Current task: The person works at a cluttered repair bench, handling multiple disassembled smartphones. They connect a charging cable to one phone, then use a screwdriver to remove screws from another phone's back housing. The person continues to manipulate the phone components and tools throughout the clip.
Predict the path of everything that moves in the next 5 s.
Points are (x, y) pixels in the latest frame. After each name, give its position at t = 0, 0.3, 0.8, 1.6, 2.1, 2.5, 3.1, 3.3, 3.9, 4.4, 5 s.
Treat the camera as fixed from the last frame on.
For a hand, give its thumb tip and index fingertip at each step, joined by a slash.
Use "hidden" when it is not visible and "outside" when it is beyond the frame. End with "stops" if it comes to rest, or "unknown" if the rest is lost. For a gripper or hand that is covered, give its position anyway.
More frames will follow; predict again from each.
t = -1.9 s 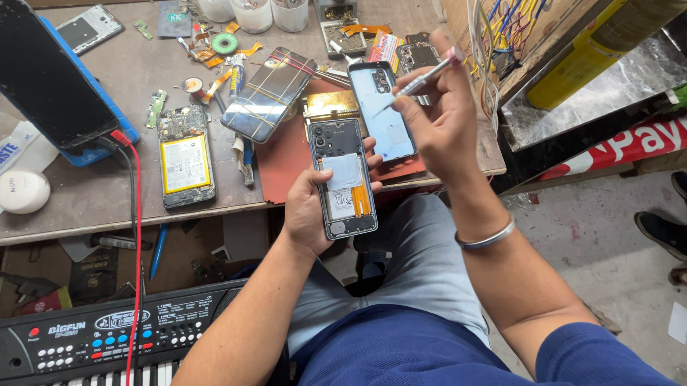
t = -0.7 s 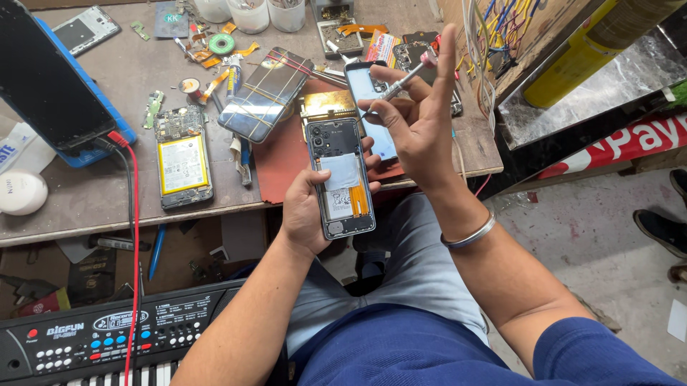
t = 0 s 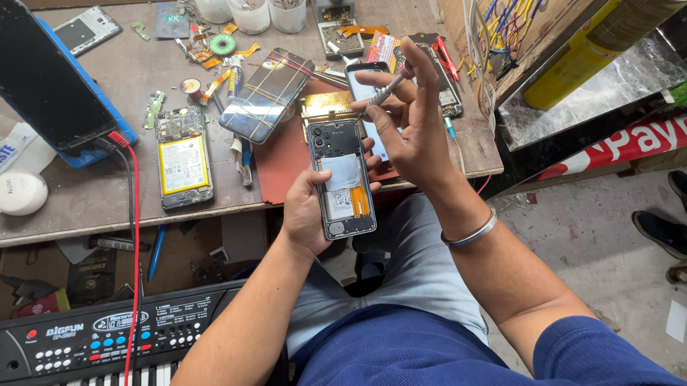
silver precision screwdriver with pink cap: (384, 93) (377, 97) (374, 97) (373, 97) (376, 95) (377, 93) (390, 88) (410, 82) (430, 85) (383, 103) (376, 110)
left hand: (327, 172)/(357, 139) (327, 171)/(357, 139) (328, 172)/(358, 138) (326, 172)/(357, 137) (325, 172)/(357, 138) (325, 172)/(356, 137) (322, 171)/(355, 137) (321, 171)/(353, 136) (319, 170)/(353, 136) (316, 171)/(349, 138) (311, 168)/(349, 146)
right hand: (373, 110)/(410, 50) (366, 114)/(397, 57) (362, 101)/(372, 62) (370, 88)/(384, 51) (382, 87)/(392, 49) (379, 88)/(396, 50) (374, 107)/(424, 45) (392, 98)/(448, 34) (419, 84)/(422, 79) (371, 118)/(437, 42) (365, 126)/(403, 61)

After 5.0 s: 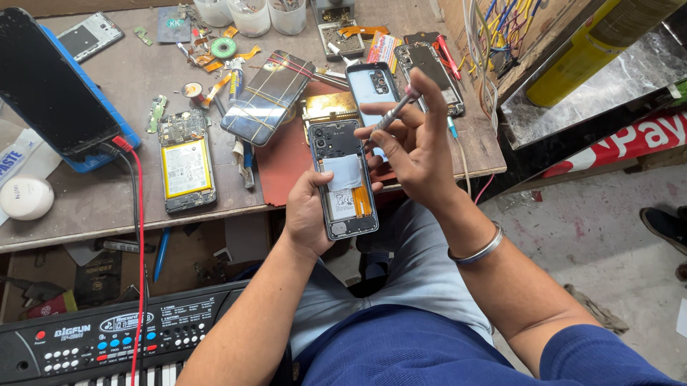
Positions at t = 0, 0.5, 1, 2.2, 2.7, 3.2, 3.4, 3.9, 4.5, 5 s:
dark smartphone with exposed battery and orange ribbon cable: (345, 179) (342, 180) (339, 179) (333, 178) (329, 178) (326, 178) stops
silver precision screwdriver with pink cap: (388, 119) (372, 128) (374, 124) (368, 124) (374, 111) (398, 98) (413, 90) (352, 123) (344, 128) (341, 136)
left hand: (327, 173)/(362, 151) (325, 173)/(360, 147) (323, 172)/(358, 145) (314, 173)/(351, 145) (311, 170)/(351, 145) (308, 170)/(347, 135) (307, 170)/(346, 134) (313, 172)/(331, 136) (313, 171)/(328, 129) (311, 170)/(329, 129)
right hand: (378, 134)/(412, 75) (382, 137)/(384, 106) (370, 130)/(383, 103) (375, 129)/(390, 92) (354, 142)/(405, 70) (379, 119)/(454, 58) (395, 113)/(466, 41) (346, 150)/(344, 90) (344, 144)/(341, 101) (341, 147)/(342, 111)

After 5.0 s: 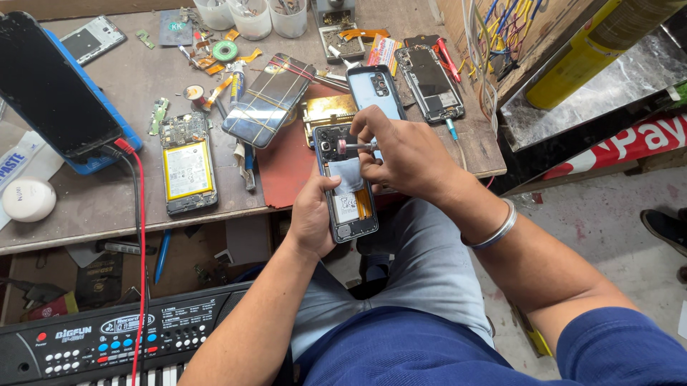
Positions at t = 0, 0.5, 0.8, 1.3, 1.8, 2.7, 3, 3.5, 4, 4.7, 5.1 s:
silver precision screwdriver with pink cap: (362, 147) (368, 131) (398, 97) (409, 76) (350, 120) (327, 128) stops
right hand: (361, 156)/(363, 125) (368, 145)/(378, 106) (393, 114)/(407, 80) (418, 82)/(419, 31) (344, 135)/(370, 80) (308, 150)/(320, 105) (319, 144)/(315, 100) (317, 142)/(326, 102) (330, 124)/(328, 91) (325, 124)/(324, 94) (329, 126)/(327, 89)

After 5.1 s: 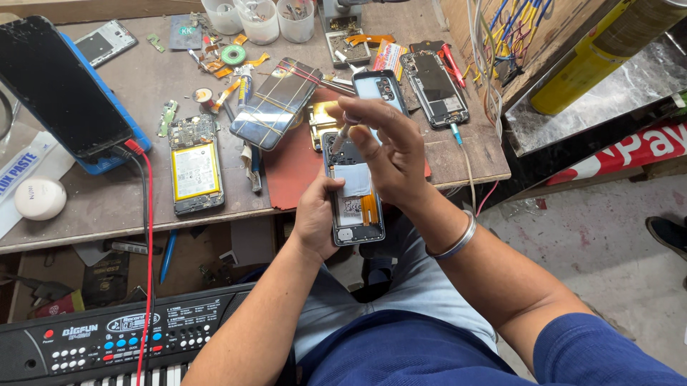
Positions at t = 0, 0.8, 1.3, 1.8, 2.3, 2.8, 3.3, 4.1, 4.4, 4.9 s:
silver precision screwdriver with pink cap: (341, 137) (344, 124) (341, 134) (433, 83) (436, 88) (389, 95) (360, 105) (342, 119) (343, 117) (350, 112)
right hand: (346, 137)/(345, 105) (332, 146)/(352, 92) (338, 153)/(345, 97) (415, 92)/(424, 61) (425, 88)/(427, 85) (371, 109)/(430, 37) (347, 125)/(382, 56) (344, 127)/(344, 88) (348, 114)/(344, 80) (346, 113)/(351, 75)

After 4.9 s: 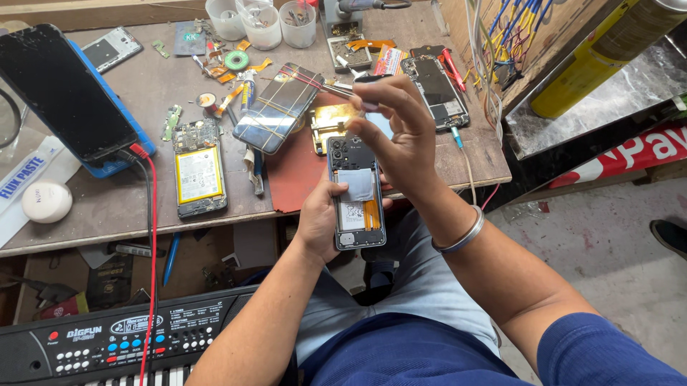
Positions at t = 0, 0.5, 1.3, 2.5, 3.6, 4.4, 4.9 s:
silver precision screwdriver with pink cap: (357, 122) (352, 125) (354, 109) (371, 102) (351, 118) (347, 116) (351, 106)
right hand: (354, 123)/(359, 88) (357, 120)/(356, 86) (348, 134)/(365, 73) (356, 128)/(401, 56) (344, 126)/(344, 89) (348, 123)/(347, 82) (356, 113)/(359, 77)

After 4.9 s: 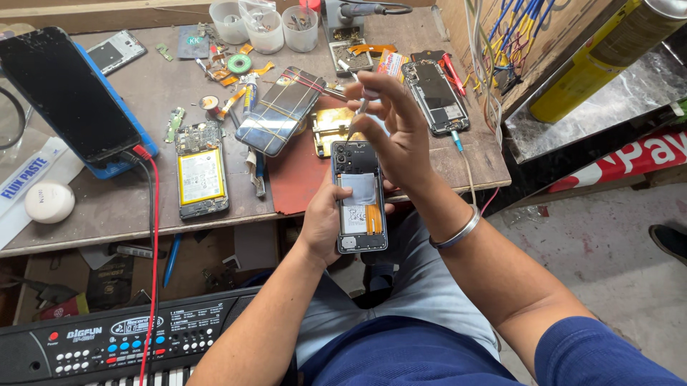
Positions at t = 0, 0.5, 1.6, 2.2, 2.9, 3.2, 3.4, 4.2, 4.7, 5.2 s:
silver precision screwdriver with pink cap: (359, 113) (358, 121) (360, 110) (420, 96) (396, 92) (358, 106) (356, 107) (336, 120) (344, 119) (343, 117)
left hand: (347, 186)/(365, 150) (346, 187)/(364, 150) (342, 186)/(362, 159) (343, 186)/(367, 151) (343, 185)/(366, 150) (341, 187)/(359, 156) (340, 186)/(358, 155) (340, 185)/(358, 154) (338, 178)/(360, 157) (305, 156)/(362, 155)
right hand: (363, 120)/(366, 85) (359, 113)/(368, 79) (350, 132)/(377, 65) (402, 105)/(404, 92) (379, 108)/(409, 51) (343, 130)/(381, 55) (342, 128)/(376, 59) (334, 129)/(329, 91) (343, 113)/(348, 83) (351, 117)/(351, 80)

